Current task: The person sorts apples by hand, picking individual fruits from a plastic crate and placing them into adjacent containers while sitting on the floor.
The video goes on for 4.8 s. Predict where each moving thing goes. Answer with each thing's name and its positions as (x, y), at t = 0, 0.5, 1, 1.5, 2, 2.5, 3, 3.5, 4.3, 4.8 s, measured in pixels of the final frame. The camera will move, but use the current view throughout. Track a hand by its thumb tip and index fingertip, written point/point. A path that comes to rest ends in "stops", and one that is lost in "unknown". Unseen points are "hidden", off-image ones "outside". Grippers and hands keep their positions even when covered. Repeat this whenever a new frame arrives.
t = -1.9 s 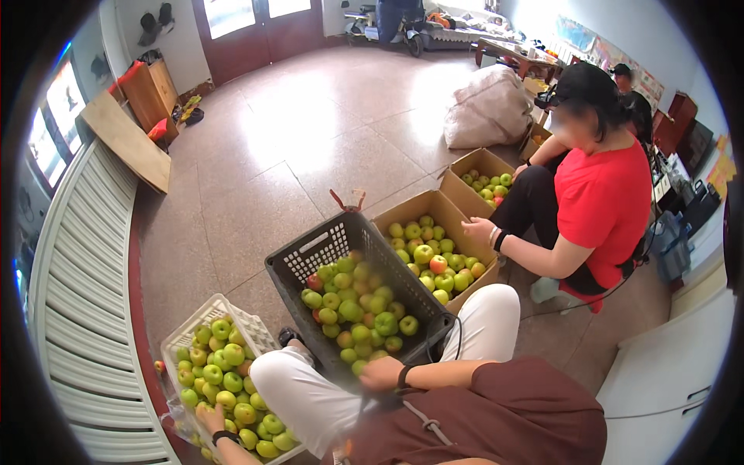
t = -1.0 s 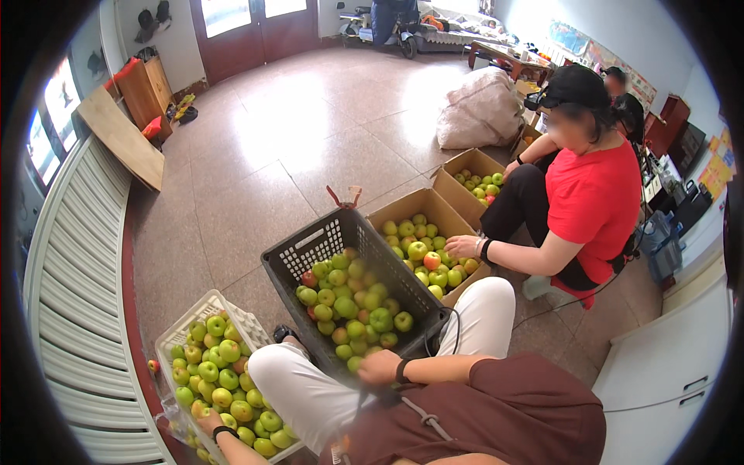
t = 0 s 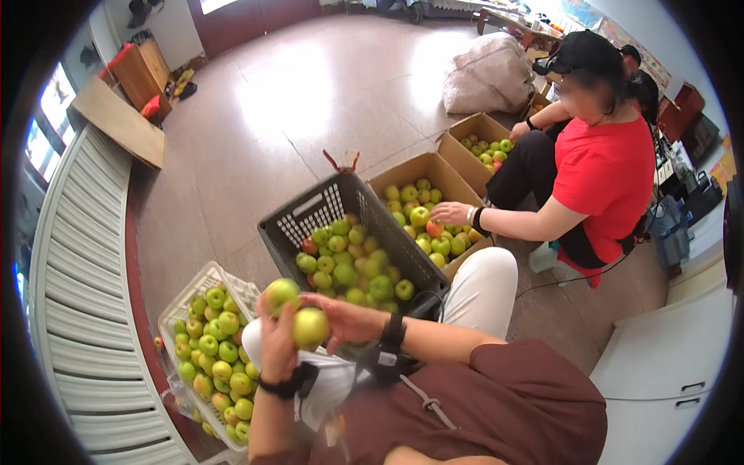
yellow-green apple: (309, 328) (399, 275) (365, 282) hidden hidden hidden hidden hidden hidden hidden
green apple: (281, 296) (298, 214) (268, 216) (335, 245) hidden hidden hidden hidden hidden hidden
green apple: hidden hidden hidden hidden hidden hidden hidden hidden (199, 350) (305, 319)
left hand: (285, 309)/(270, 291) (290, 211)/(303, 207) (255, 207)/(265, 204) (288, 211)/(295, 208) (248, 207)/(254, 205) (247, 209)/(253, 208) (241, 209)/(253, 213) (180, 305)/(180, 306) (193, 346)/(196, 350) (297, 334)/(267, 311)
right hand: (322, 298)/(301, 299) (396, 255)/(391, 267) (358, 289)/(366, 274) (341, 221)/(323, 239) (335, 295)/(340, 285) (348, 321)/(348, 321) (364, 354)/(368, 343) (360, 352)/(368, 340) (359, 353)/(369, 341) (322, 288)/(308, 302)

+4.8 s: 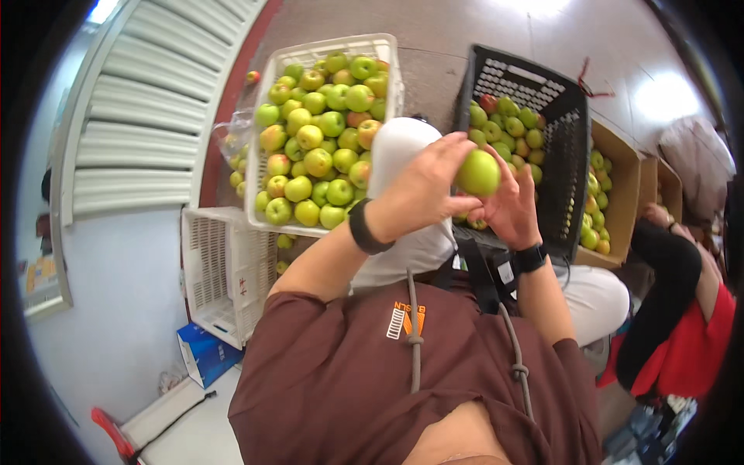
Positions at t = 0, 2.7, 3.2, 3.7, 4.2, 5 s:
left hand: (466, 180)/(460, 130) (86, 279)/(48, 331) unknown

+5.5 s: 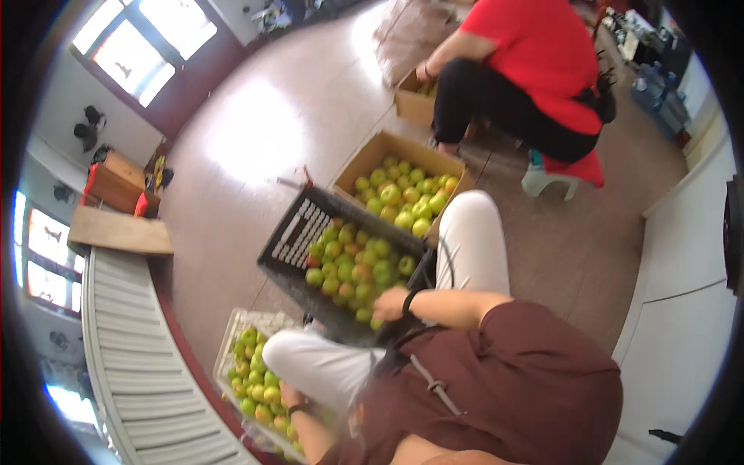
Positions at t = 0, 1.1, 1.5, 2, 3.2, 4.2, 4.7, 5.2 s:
yellow-green apple: hidden (384, 275) (362, 236) hidden hidden hidden hidden hidden
left hand: (286, 369)/(291, 368) (263, 252)/(269, 251) (227, 248)/(233, 245) (222, 222)/(230, 217) (300, 430)/(295, 437) (296, 378)/(277, 374) (309, 402)/(291, 392) (335, 413)/(325, 387)
right hand: (375, 313)/(384, 308) (374, 272)/(380, 267) (354, 243)/(363, 231) (362, 235)/(358, 226) (370, 330)/(378, 321) stops

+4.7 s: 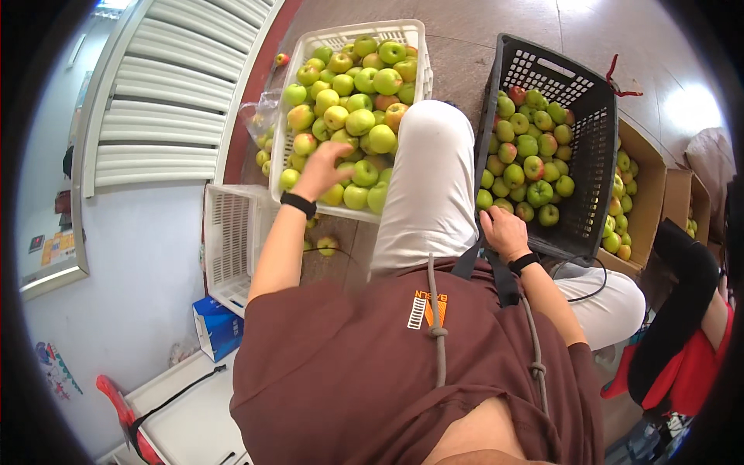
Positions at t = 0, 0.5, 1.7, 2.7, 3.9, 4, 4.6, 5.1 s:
green apple with brown blemishes: hidden hidden hidden hidden (331, 183) (331, 172) (335, 152) (301, 161)
left hand: (351, 171)/(351, 144) (351, 201)/(377, 175) (364, 128)/(372, 102) (382, 199)/(387, 183) (340, 195)/(330, 167) (340, 190)/(332, 156) (318, 149)/(321, 127) (288, 153)/(316, 135)

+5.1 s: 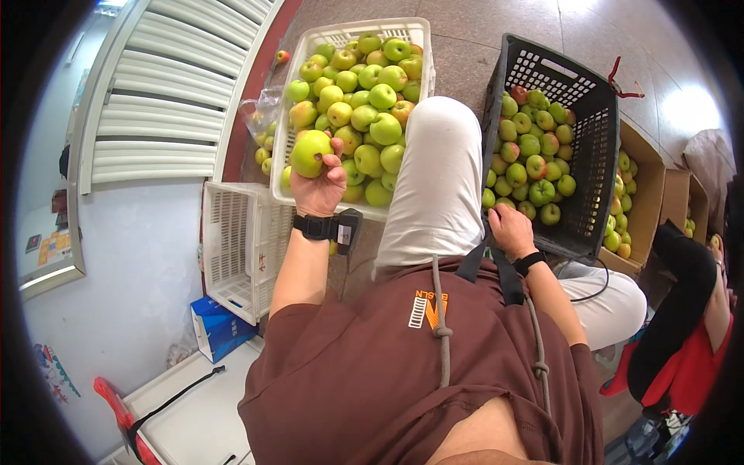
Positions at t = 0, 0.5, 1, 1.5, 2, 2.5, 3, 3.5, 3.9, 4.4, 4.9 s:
green apple with brown blemishes: (310, 153) (286, 240) (360, 262) (340, 259) stops
yellow-green apple: (287, 177) (287, 177) (287, 177) (287, 177) (303, 167) (320, 157) (378, 126) (564, 192) (540, 207) (518, 200) (518, 199)
bright green apple: (386, 128) (386, 128) (386, 128) (386, 128) (386, 128) (386, 128) (386, 128) (386, 128) (386, 128) (392, 126) (403, 71)
left hand: (294, 147)/(324, 128) (274, 236)/(281, 230) (358, 252)/(361, 256) (306, 243)/(309, 244) (304, 179)/(293, 161) (323, 140)/(325, 141) (358, 108)/(380, 102) (350, 83)/(353, 74) (365, 127)/(352, 119) (396, 139)/(388, 109) (411, 92)/(393, 54)

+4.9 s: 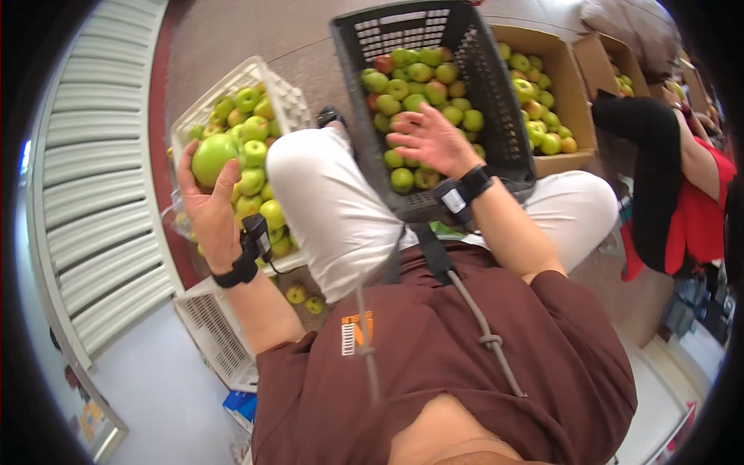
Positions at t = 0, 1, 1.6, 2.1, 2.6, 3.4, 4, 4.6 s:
bright green apple: (215, 159) (470, 158) (469, 171) stops
green apple: hidden hidden hidden (265, 169) (265, 169) (264, 145) (239, 155) (207, 171)
left hand: (245, 159)/(215, 134) outside outside outside/(379, 2) (356, 3)/(361, 6) (263, 151)/(244, 132) (271, 157)/(255, 131) (191, 186)/(219, 168)
right hand: (427, 102)/(405, 112) (464, 173)/(477, 166) (443, 96)/(444, 98) unknown

